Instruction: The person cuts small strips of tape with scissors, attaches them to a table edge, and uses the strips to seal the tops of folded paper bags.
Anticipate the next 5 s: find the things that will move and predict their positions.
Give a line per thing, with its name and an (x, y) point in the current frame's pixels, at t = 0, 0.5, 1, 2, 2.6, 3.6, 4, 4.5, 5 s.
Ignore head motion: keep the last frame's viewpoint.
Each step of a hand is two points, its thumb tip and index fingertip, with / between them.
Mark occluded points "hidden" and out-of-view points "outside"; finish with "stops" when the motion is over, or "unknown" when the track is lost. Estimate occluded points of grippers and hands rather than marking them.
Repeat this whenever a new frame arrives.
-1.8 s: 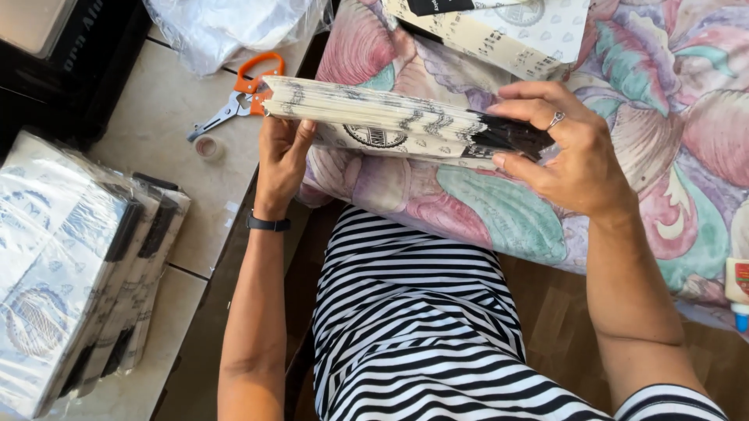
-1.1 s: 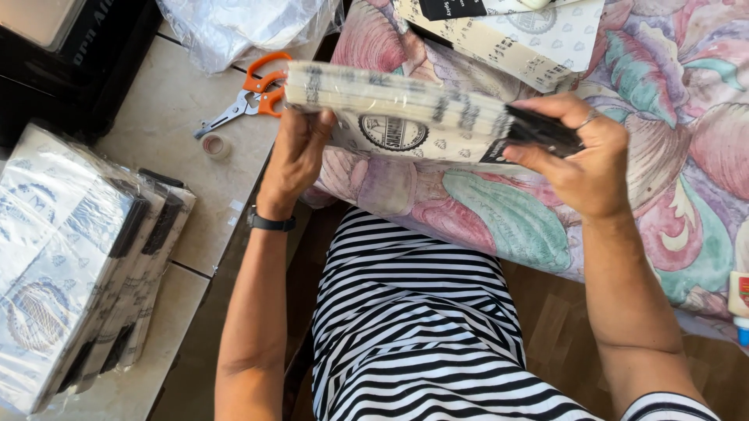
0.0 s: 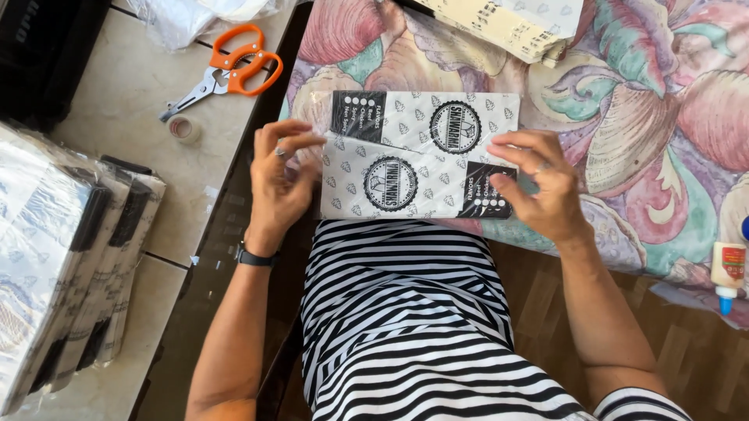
plastic-wrapped pack of shawarma paper bags: (419, 156) (420, 157) (419, 155) (419, 154) (421, 153) (414, 91) (433, 51) (459, 56) (484, 60)
left hand: (322, 162)/(325, 145) (345, 174)/(314, 165) (337, 133)/(319, 150) (344, 126)/(327, 147) (347, 126)/(333, 146) (342, 24)/outside outside unknown
right hand: (481, 186)/(482, 155) (396, 239)/(412, 154) (400, 246)/(423, 154) (516, 172)/(521, 167) (508, 179)/(521, 163) (458, 181)/(514, 108) (469, 163)/(508, 147) (533, 92)/(684, 8) (533, 17)/outside

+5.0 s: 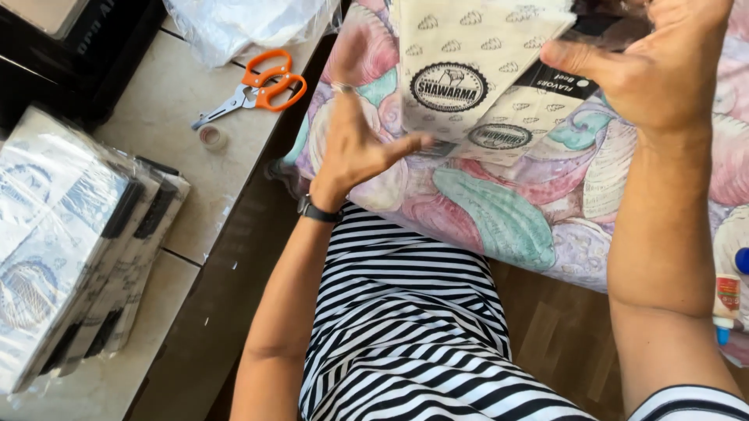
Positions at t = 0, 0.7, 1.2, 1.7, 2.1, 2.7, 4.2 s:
plastic-wrapped pack of shawarma paper bags: (491, 80) (478, 87) (476, 80) (471, 81) (471, 84) (468, 81) (351, 133)
left hand: (432, 136)/(363, 34) (428, 160)/(385, 77) (416, 151)/(388, 92) (414, 155)/(387, 92) (411, 152)/(382, 78) (434, 160)/(437, 81) (295, 96)/(235, 23)
right hand: (536, 44)/(592, 5) (530, 28)/outside (560, 53)/outside (589, 32)/(611, 10) (597, 45)/outside (489, 8)/(497, 21) (278, 38)/(275, 32)

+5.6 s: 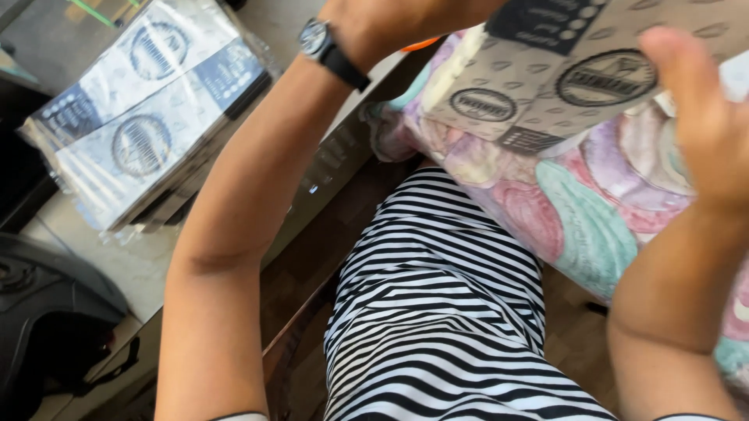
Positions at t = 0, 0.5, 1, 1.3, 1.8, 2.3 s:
plastic-wrapped pack of shawarma paper bags: (556, 68) (568, 61) (590, 46) (623, 26) (561, 63) (584, 64)
right hand: (666, 85)/(654, 61) (353, 133)/(360, 131) (350, 126)/(358, 125) (526, 104)/(505, 139) outside outside

